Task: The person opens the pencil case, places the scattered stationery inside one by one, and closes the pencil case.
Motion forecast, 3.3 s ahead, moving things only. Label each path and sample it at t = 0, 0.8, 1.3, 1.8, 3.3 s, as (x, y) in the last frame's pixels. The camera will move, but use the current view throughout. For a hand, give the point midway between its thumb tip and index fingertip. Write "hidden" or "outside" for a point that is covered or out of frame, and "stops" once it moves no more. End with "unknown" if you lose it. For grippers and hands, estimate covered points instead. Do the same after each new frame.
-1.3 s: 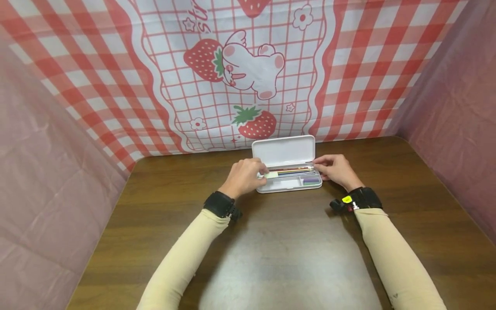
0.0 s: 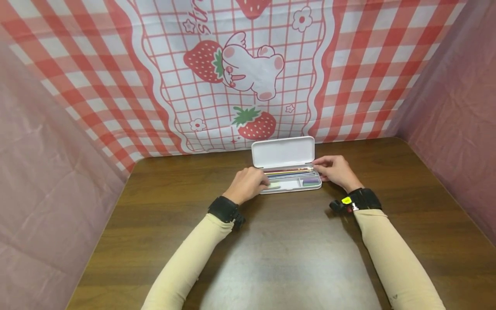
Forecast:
left hand: (273, 186) (260, 166) (261, 182) stops
right hand: (316, 166) (316, 166) (316, 166) (316, 166) (299, 162)

